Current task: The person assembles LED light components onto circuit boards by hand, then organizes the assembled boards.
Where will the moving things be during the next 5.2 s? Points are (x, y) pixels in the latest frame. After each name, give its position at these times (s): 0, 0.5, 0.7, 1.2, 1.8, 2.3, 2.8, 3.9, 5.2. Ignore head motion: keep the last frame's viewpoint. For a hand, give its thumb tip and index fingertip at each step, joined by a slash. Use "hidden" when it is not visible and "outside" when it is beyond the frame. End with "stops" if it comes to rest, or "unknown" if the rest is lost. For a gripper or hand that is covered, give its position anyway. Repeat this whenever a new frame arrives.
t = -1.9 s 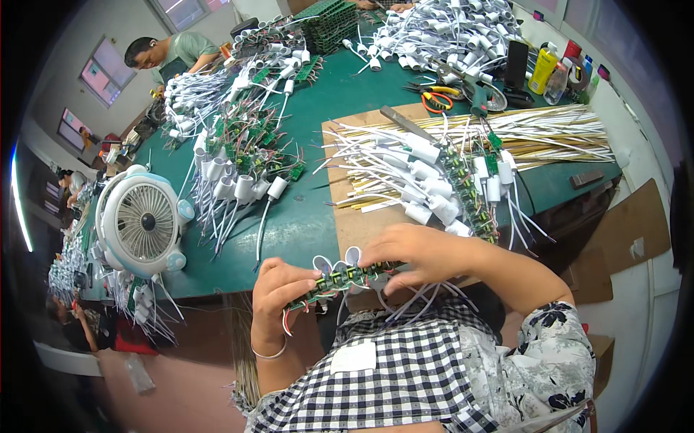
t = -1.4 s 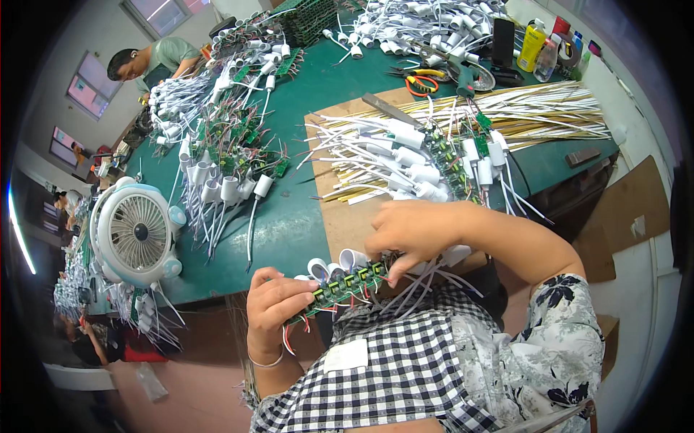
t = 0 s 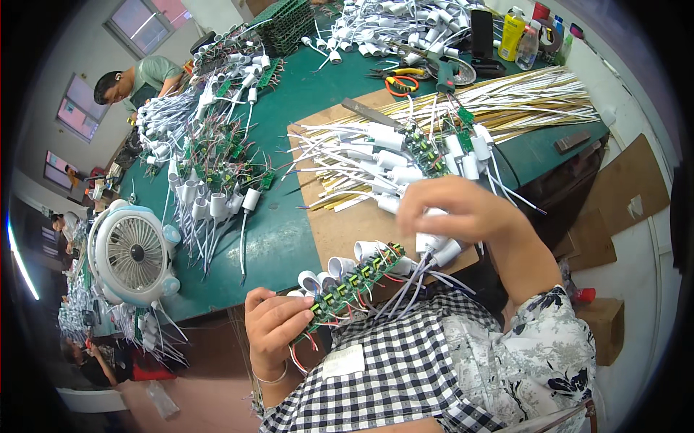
green circuit board strip with white sockets: (349, 287) (362, 291) (354, 287) (357, 282) (359, 285) (366, 290) (363, 291) (360, 293) (310, 260)
left hand: (307, 318)/(309, 315) (328, 328)/(333, 329) (320, 324)/(318, 318) (316, 316)/(316, 318) (320, 322)/(323, 325) (321, 330)/(327, 336) (316, 329)/(320, 334) (319, 327)/(326, 334) (279, 266)/(277, 253)
right hand: (421, 243)/(419, 245) (390, 260)/(401, 249) (390, 250)/(398, 244) (408, 233)/(399, 224) (412, 246)/(390, 241) (414, 240)/(398, 242) (420, 249)/(406, 250) (412, 259)/(407, 258) (369, 262)/(353, 251)

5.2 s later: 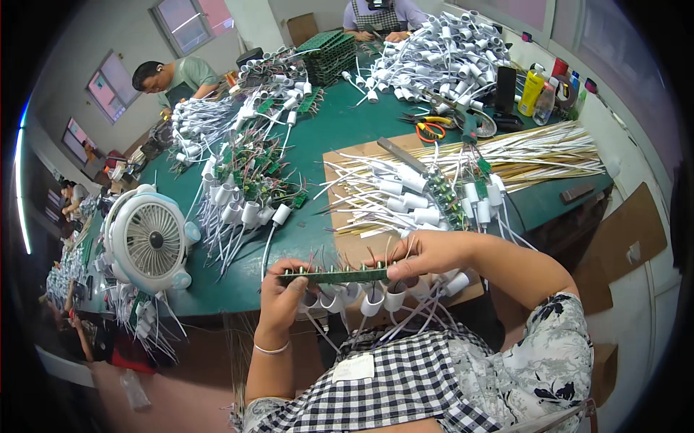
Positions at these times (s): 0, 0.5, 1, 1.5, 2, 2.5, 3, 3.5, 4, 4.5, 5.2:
green circuit board strip with white sockets: (334, 277) (357, 253) (354, 253) (357, 253) (339, 238) (326, 251) (314, 249) (299, 266) (314, 253) (310, 236) (292, 253)
white lamp socket with cable: hidden hidden hidden hidden hidden hidden (384, 249) (507, 167) (477, 185) hidden hidden
left hand: (303, 279)/(302, 267) (320, 266)/(319, 254) (325, 264)/(323, 253) (328, 259)/(322, 247) (301, 234)/(299, 233) (283, 251)/(291, 243) (284, 262)/(287, 252) (258, 278)/(262, 265) (268, 261)/(273, 249) (284, 244)/(285, 235) (262, 259)/(272, 247)
right hand: (390, 284)/(372, 275) (410, 184)/(383, 172) (372, 162)/(366, 154) (327, 197)/(329, 192) (368, 211)/(364, 203) (390, 231)/(388, 207) (365, 221)/(364, 221) (470, 118)/(470, 126) (385, 209)/(375, 199) (335, 222)/(336, 219) (357, 218)/(352, 196)

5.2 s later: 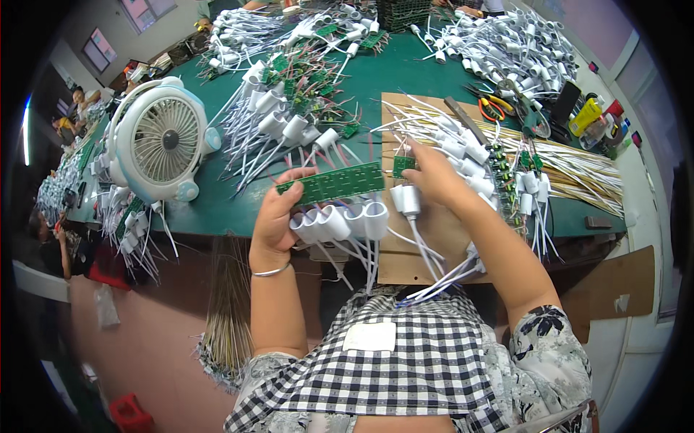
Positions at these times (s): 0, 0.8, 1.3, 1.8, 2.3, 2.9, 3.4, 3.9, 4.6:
green circuit board strip with white sockets: (334, 184) (333, 192) (323, 187) (292, 228) (312, 238) (333, 225) (317, 237) (317, 232) (330, 241)
small circuit board with one white socket: hidden (392, 180) (407, 206) (425, 238) (433, 237) (398, 223) (387, 231) (385, 232) hidden
left hand: (299, 184)/(311, 172) (310, 194)/(321, 177) (312, 189)/(317, 179) (265, 230)/(272, 213) (285, 235)/(294, 222) (306, 222)/(320, 207) (289, 236)/(299, 218) (289, 231)/(296, 214) (313, 247)/(322, 225)
right hand: (406, 167)/(405, 143) (372, 187)/(363, 174) (345, 169)/(352, 171) (426, 207)/(380, 194) (444, 203)/(391, 193) (378, 228)/(365, 206) (365, 242)/(347, 223) (363, 238)/(350, 220) (367, 234)/(359, 220)

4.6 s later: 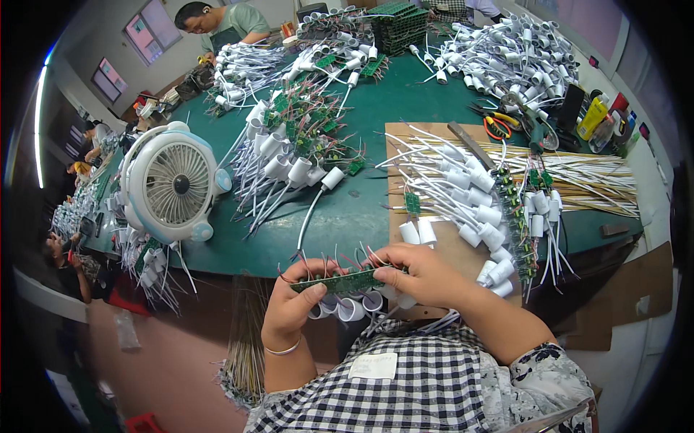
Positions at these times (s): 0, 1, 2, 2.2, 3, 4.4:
green circuit board strip with white sockets: (338, 284) (346, 266) (329, 252) (330, 260) (335, 251) (332, 192)
left hand: (322, 290)/(331, 267) (347, 272)/(346, 250) (329, 246)/(328, 236) (328, 251)/(331, 239) (333, 235)/(339, 224) (277, 143)/(275, 137)
right hand: (374, 275)/(367, 260) (359, 259)/(358, 251) (342, 239)/(346, 236) (338, 262)/(332, 251) (339, 248)/(337, 241) (331, 162)/(341, 164)

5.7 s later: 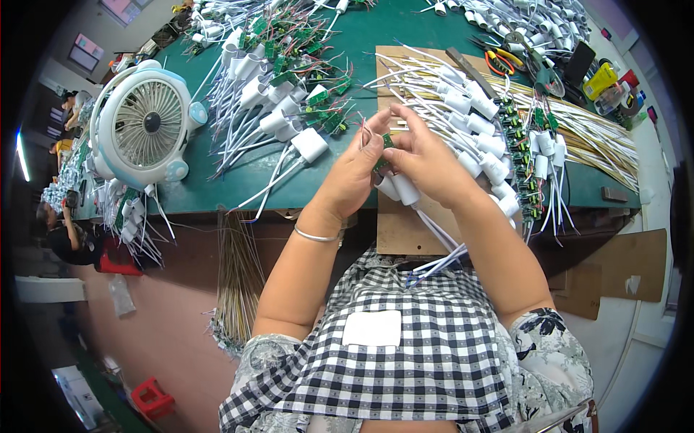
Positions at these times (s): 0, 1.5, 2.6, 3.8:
green circuit board strip with white sockets: (520, 162) (522, 150) (463, 133) (458, 240)
left hand: (378, 128)/(393, 113) (326, 53)/(322, 14) (443, 220)/(471, 195) (437, 211)/(427, 194)
right hand: (387, 151)/(386, 118) (515, 166)/(529, 150) (492, 86)/(405, 85) (461, 217)/(466, 195)

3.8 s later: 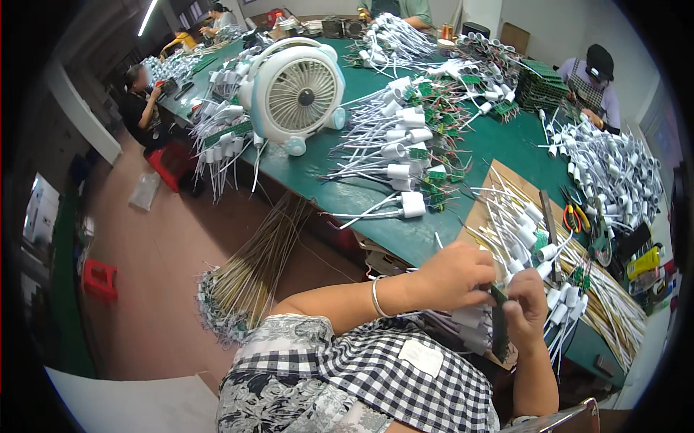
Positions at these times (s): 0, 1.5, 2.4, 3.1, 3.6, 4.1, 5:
green circuit board strip with white sockets: (498, 316) (486, 297) (496, 299) (491, 292) (492, 301) (481, 296) (483, 301)
left hand: (484, 300)/(485, 285) (466, 297)/(469, 288) (475, 292)/(485, 278) (469, 287)/(478, 273) (468, 295)/(476, 280) (451, 290)/(466, 281) (456, 295)/(473, 284)
right hand: (501, 307)/(508, 298) (496, 312)/(505, 302) (562, 276)/(551, 289) (512, 299)/(519, 295) (341, 413)/(323, 382) (301, 374)/(313, 344) (507, 320)/(514, 297)

